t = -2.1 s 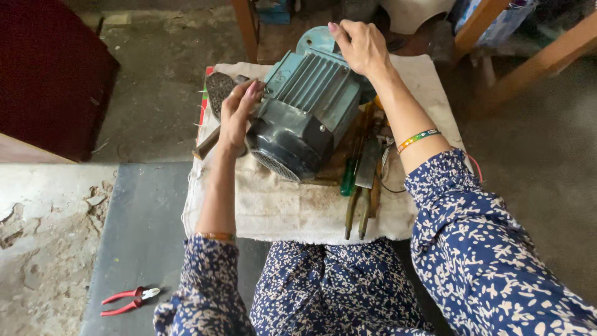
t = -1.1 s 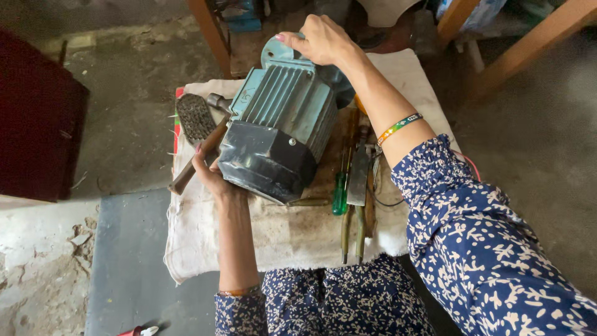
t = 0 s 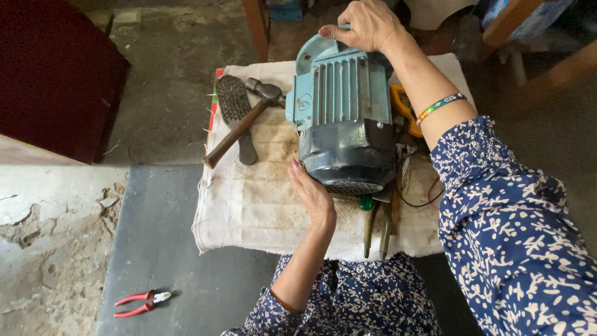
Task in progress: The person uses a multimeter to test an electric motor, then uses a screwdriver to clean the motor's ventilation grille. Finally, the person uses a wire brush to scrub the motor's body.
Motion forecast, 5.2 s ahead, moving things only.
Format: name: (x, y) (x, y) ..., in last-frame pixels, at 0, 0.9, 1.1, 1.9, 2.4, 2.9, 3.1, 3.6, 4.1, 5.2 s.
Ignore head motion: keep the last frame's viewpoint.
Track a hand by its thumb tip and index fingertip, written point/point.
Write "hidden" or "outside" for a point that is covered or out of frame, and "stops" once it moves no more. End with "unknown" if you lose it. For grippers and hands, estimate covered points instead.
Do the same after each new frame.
metal snips with olive handles: (381, 210) (381, 210) (381, 210) (381, 210) (382, 215) (390, 206) (394, 198) (391, 206) (391, 202) (388, 209)
small hammer with yellow wooden handle: (396, 201) (396, 201) (396, 201) (396, 201) (396, 201) (408, 182) (413, 178) (410, 194) stops
left hand: (297, 166)/(293, 159) (296, 141)/(297, 129) (296, 141)/(296, 128) (367, 83)/(345, 50) (366, 84)/(332, 50) (363, 78)/(336, 62) (365, 76)/(340, 63) (362, 82)/(330, 51) (358, 79)/(327, 55) (361, 82)/(327, 56)
right hand: (319, 35)/(349, 37) (322, 26)/(352, 34) (321, 27)/(351, 35) (454, 26)/(425, 17) (391, 193)/(397, 176) (402, 211)/(404, 179) (415, 207)/(418, 183) (361, 245)/(386, 214) (385, 239)/(395, 218) (325, 234)/(331, 208)

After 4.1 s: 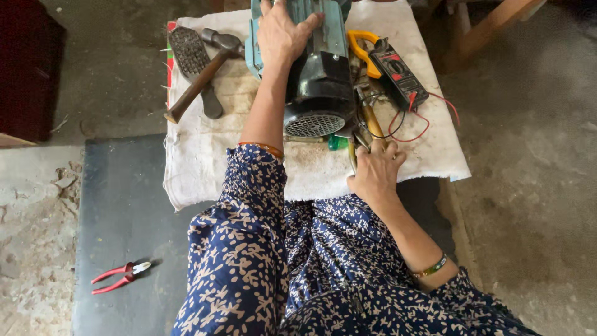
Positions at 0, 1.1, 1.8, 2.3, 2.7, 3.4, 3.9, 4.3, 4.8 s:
slim yellowish screwdriver: (304, 139) (304, 139) (303, 147) (303, 151) (340, 156) (362, 142) (402, 60) (405, 50) (419, 37)
right hand: (354, 176)/(363, 156) (299, 176)/(302, 150) (287, 162)/(291, 137) (314, 165)/(316, 156) (353, 177)/(354, 160) (370, 150)/(371, 147) (406, 54)/(400, 60) (403, 45)/(401, 51) (421, 43)/(429, 47)

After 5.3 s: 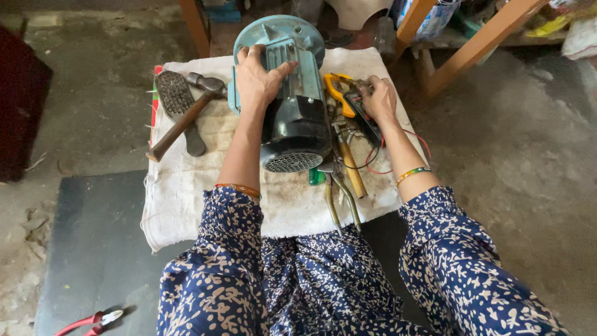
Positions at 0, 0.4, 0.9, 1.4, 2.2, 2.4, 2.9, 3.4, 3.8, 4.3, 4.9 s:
slim yellowish screwdriver: (364, 85) (356, 95) (367, 114) (318, 187) (320, 190) (324, 190) (321, 187) (323, 188) (336, 175) (328, 183) (330, 178)
right hand: (361, 87)/(367, 84) (356, 96)/(363, 103) (370, 119)/(383, 128) (324, 203)/(331, 200) (320, 203)/(326, 201) (324, 202)/(329, 201) (319, 194)/(327, 193) (320, 194)/(325, 180) (333, 179)/(335, 165) (325, 189)/(329, 176) (328, 181)/(329, 167)

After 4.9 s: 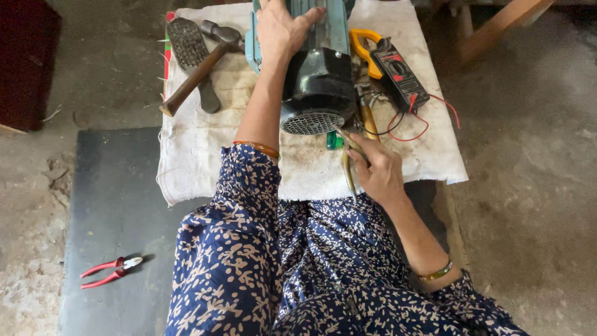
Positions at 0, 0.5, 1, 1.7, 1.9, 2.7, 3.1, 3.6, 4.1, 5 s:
slim yellowish screwdriver: (353, 145) (355, 146) (346, 148) (350, 147) (353, 150) (352, 144) (355, 142) (348, 150) (343, 147) (363, 155)
right hand: (350, 148)/(353, 133) (356, 151)/(360, 139) (346, 155)/(351, 140) (349, 153)/(354, 138) (356, 158)/(360, 144) (352, 152)/(353, 138) (352, 147)/(355, 129) (348, 166)/(349, 150) (343, 163)/(345, 142) (367, 163)/(367, 146)

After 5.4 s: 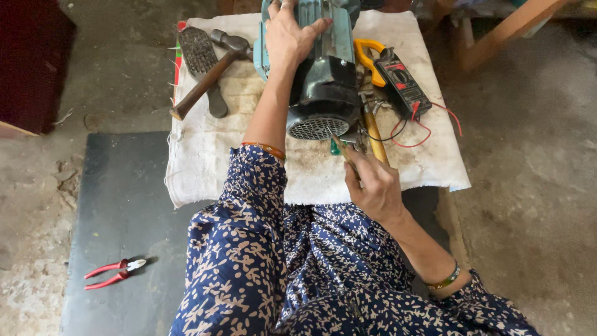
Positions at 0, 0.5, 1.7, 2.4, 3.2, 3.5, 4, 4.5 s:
slim yellowish screwdriver: (346, 155) (330, 146) (329, 149) (330, 147) (335, 149) (326, 151) (332, 160) (344, 151)
right hand: (349, 164)/(348, 147) (328, 164)/(329, 147) (322, 161)/(325, 152) (330, 161)/(329, 151) (332, 157)/(331, 152) (321, 154)/(328, 157) (327, 164)/(330, 156) (344, 160)/(341, 158)

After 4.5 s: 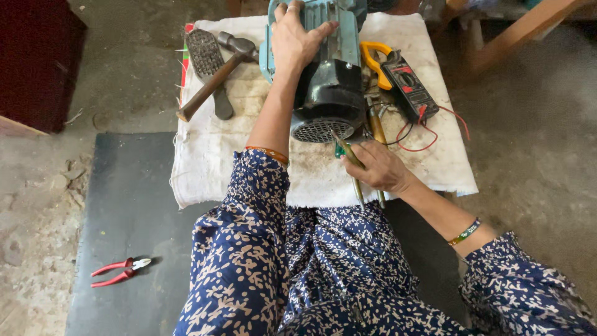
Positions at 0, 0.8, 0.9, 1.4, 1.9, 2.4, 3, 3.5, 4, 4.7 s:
slim yellowish screwdriver: (350, 154) (332, 158) (337, 158) (388, 151) (373, 87) (375, 107) (373, 106) (372, 104) (371, 107) (386, 130)
right hand: (349, 164)/(347, 161) (328, 166)/(329, 158) (330, 166)/(332, 158) (387, 158)/(392, 157) (383, 81)/(380, 81) (381, 102)/(376, 112) (375, 109)/(384, 101) (370, 107)/(371, 94) (366, 121)/(373, 92) (397, 138)/(404, 137)

